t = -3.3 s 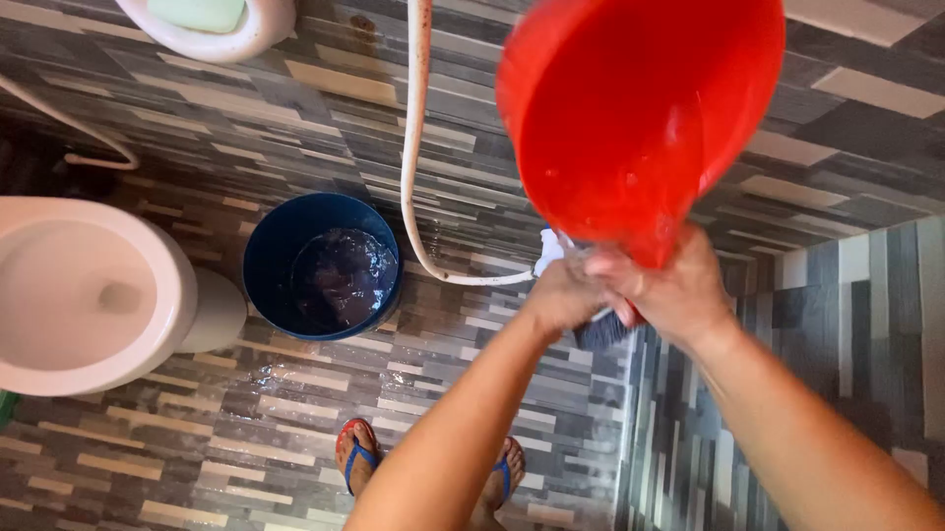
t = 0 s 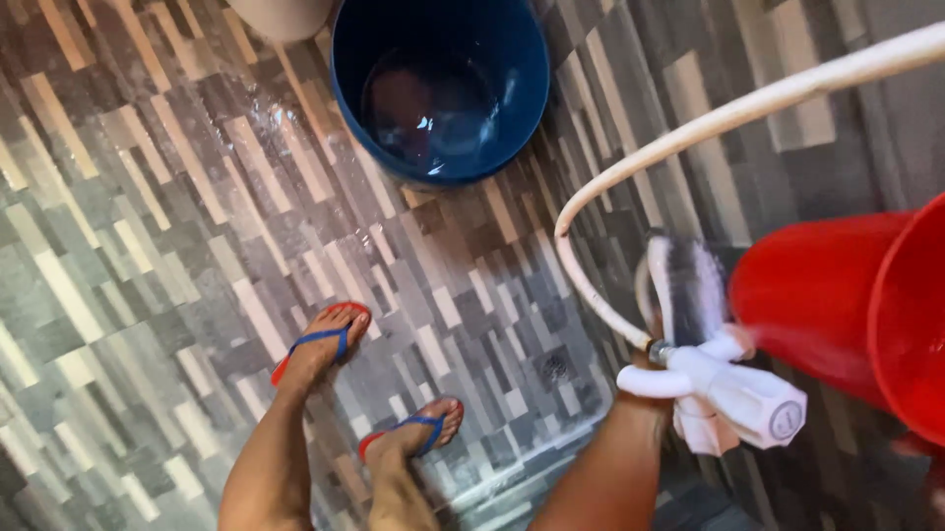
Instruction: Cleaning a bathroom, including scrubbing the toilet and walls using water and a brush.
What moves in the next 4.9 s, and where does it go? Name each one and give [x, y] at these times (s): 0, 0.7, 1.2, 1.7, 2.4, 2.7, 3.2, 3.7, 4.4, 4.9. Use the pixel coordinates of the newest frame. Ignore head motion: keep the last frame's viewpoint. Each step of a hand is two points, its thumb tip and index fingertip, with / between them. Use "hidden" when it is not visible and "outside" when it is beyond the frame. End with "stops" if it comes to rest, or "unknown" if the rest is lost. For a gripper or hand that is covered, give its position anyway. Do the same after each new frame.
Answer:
red plastic water dipper: hidden hidden [596, 368] [470, 226] [457, 219] stops
white scrub brush with loop handle: [682, 295] [628, 378] [546, 310] [486, 243] [462, 246] [554, 299] [728, 265] [755, 284] [905, 323] [838, 366]
left hand: [688, 352]/[721, 352] [644, 361]/[622, 369] [546, 309]/[529, 313] [491, 240]/[469, 251] [461, 264]/[450, 250] [558, 337]/[542, 298] [741, 304]/[721, 209] [748, 334]/[739, 226] [742, 299]/[774, 269] [730, 275]/[742, 277]

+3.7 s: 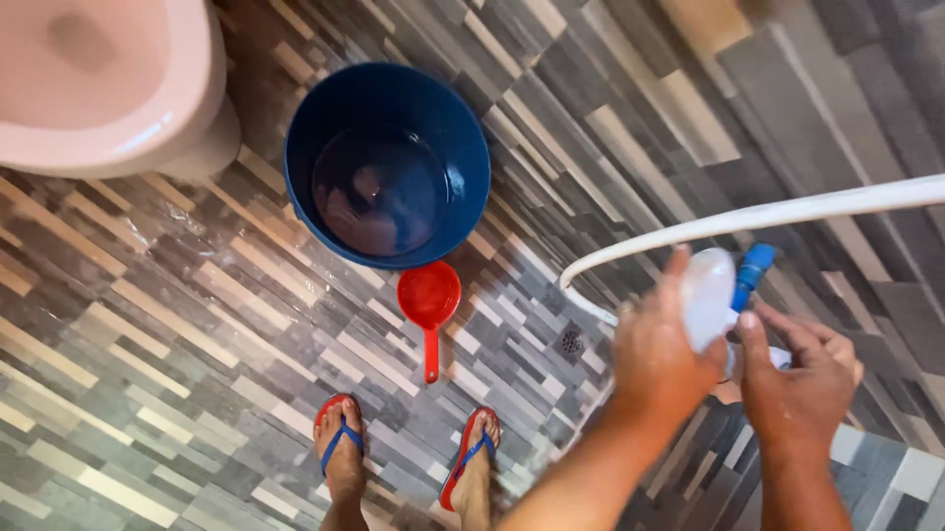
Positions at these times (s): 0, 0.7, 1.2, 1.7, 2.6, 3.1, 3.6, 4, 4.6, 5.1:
white scrub brush with loop handle: [707, 295] [845, 277] [805, 339] [677, 356] [602, 362] [660, 410] [809, 316] [793, 329] [772, 319] [792, 344]
left hand: [720, 341]/[673, 248] [703, 308]/[718, 274] [684, 292]/[694, 291] [745, 303]/[741, 315] [708, 290]/[714, 297] [722, 295]/[729, 300] [706, 291]/[710, 296] [692, 285]/[698, 282] [673, 284]/[672, 280] [674, 282]/[674, 276]
right hand: [758, 316]/[773, 303] [862, 285]/[853, 266] [809, 347]/[835, 295] [697, 365]/[699, 335] [614, 355]/[599, 359] [693, 361]/[668, 334] [832, 309]/[812, 286] [811, 306]/[787, 289] [796, 291]/[769, 277] [800, 317]/[774, 303]

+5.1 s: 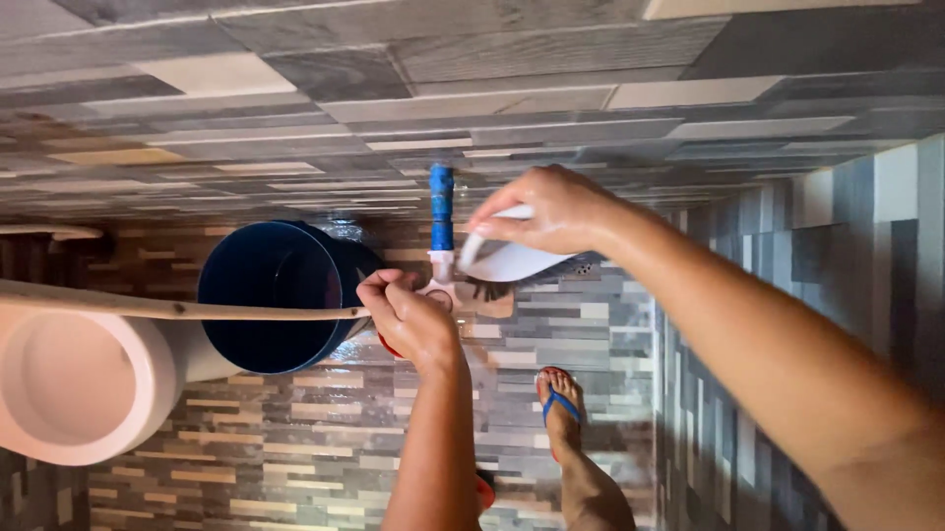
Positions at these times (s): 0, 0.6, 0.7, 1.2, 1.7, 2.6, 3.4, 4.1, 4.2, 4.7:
white scrub brush with loop handle: [509, 254] [515, 250] [485, 258] [477, 312] [489, 275] [476, 298] [458, 317] [465, 307] [465, 286] [545, 236]
left hand: [390, 280]/[392, 273] [391, 279]/[395, 270] [389, 281]/[394, 273] [380, 260]/[392, 252] [408, 225]/[431, 225] [398, 226]/[428, 227] [395, 229]/[419, 226] [389, 243]/[409, 242] [385, 250]/[404, 247] [395, 268]/[405, 272]
right hand: [481, 238]/[474, 232] [487, 233]/[482, 228] [470, 234]/[464, 229] [484, 284]/[487, 267] [461, 288]/[523, 251] [448, 302]/[508, 277] [429, 332]/[482, 311] [446, 335]/[475, 300] [443, 307]/[474, 272] [538, 253]/[551, 217]

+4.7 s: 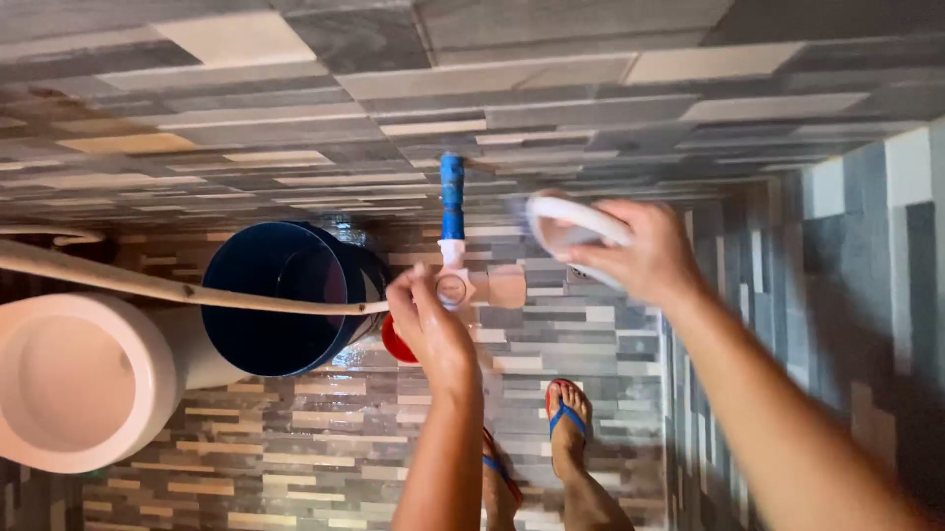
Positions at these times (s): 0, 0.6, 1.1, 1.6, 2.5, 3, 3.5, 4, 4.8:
white scrub brush with loop handle: [576, 236] [498, 236] [496, 253] [502, 250] [532, 235] [521, 236] [525, 247] [513, 255] [466, 236]
left hand: [419, 270]/[428, 275] [450, 277]/[439, 280] [426, 274]/[438, 280] [428, 271]/[437, 277] [428, 271]/[426, 270] [480, 304]/[439, 315] [475, 298]/[428, 268] [487, 295]/[429, 237] [437, 295]/[422, 254]
right hand: [569, 254]/[582, 216] [511, 254]/[495, 231] [510, 246]/[494, 241] [518, 250]/[493, 241] [537, 248]/[521, 236] [538, 238]/[515, 227] [509, 258]/[457, 200] [467, 205]/[469, 194] [467, 283]/[488, 264]

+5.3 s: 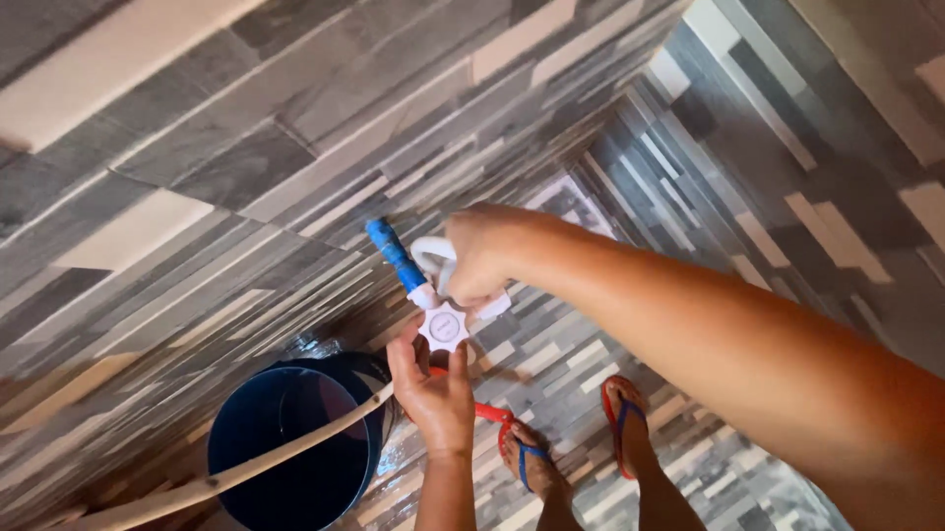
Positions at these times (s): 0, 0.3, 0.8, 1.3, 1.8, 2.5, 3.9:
red plastic water dipper: [484, 410] [484, 410] [484, 410] [484, 410] [484, 410] [395, 411] [600, 368]
white scrub brush with loop handle: [450, 273] [490, 305] [534, 375] [408, 422] [402, 401] [417, 367] [381, 353]
left hand: [461, 344]/[424, 315] [461, 339]/[426, 314] [502, 386]/[474, 375] [432, 413]/[379, 406] [418, 410]/[398, 387] [440, 399]/[413, 352] [395, 350]/[356, 349]
right hand: [479, 305]/[482, 286] [524, 357]/[498, 294] [563, 405]/[543, 356] [509, 443]/[451, 404] [520, 370]/[513, 363] [472, 392]/[487, 395] [673, 369]/[676, 370]

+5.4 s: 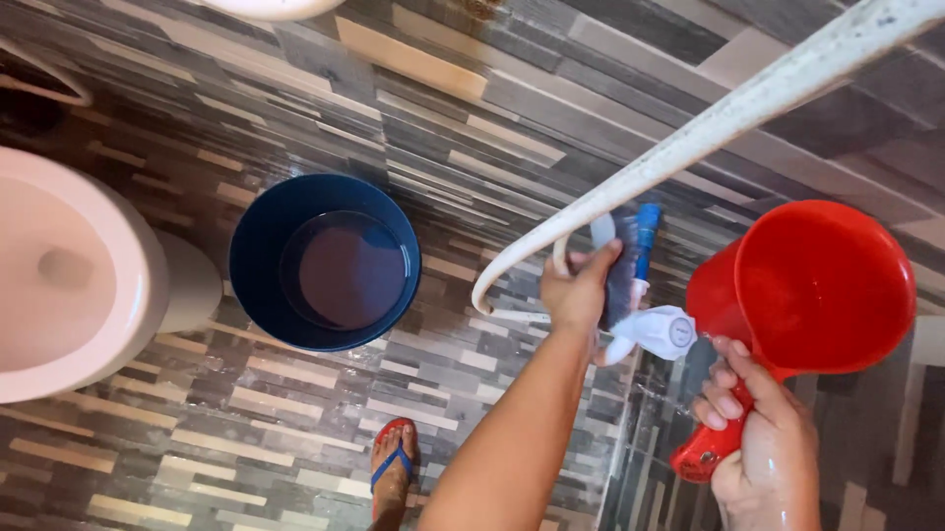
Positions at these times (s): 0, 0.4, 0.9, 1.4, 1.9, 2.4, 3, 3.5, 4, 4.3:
red plastic water dipper: [805, 295] [726, 248] [721, 237] [730, 228] [810, 209] [858, 208] [862, 224] [789, 243] [727, 265] [721, 289]
white scrub brush with loop handle: [605, 263] [606, 265] [596, 273] [579, 288] [565, 291] [567, 273] [589, 271] [591, 316] [551, 371] [557, 358]
left hand: [615, 246]/[587, 261] [608, 226]/[614, 234] [604, 253]/[606, 264] [584, 267]/[594, 276] [546, 270]/[570, 272] [542, 262]/[561, 266] [617, 290]/[574, 265] [618, 338]/[577, 306] [556, 361]/[542, 363] [557, 357]/[561, 355]
right hand: [739, 352]/[719, 347] [712, 347]/[697, 339] [709, 342]/[699, 336] [712, 341]/[700, 333] [739, 343]/[709, 354] [731, 346]/[707, 352] [759, 349]/[726, 356] [744, 356]/[711, 363] [752, 366]/[716, 371] [745, 389]/[721, 391]

